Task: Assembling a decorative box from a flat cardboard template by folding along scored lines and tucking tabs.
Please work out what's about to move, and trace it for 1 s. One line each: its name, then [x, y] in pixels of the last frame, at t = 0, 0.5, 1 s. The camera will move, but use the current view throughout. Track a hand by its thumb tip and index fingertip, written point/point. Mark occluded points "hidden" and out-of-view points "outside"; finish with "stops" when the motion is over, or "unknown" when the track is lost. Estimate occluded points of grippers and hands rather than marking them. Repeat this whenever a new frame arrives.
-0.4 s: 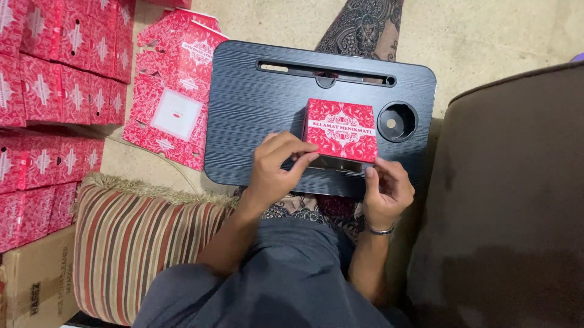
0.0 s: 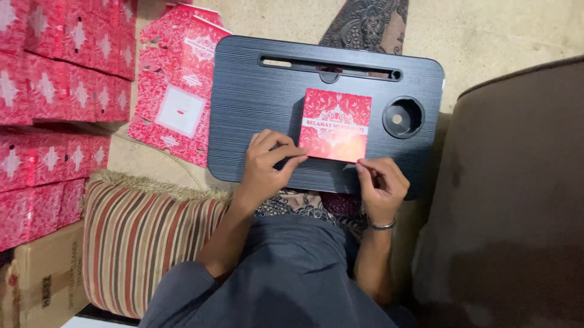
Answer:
red patterned cardboard box: [335, 126] [333, 125] [335, 110]
left hand: [305, 153]/[304, 154] [304, 155]/[301, 155] [308, 141]/[296, 104]
right hand: [357, 160]/[360, 158] [354, 160]/[356, 158] [348, 153]/[362, 134]

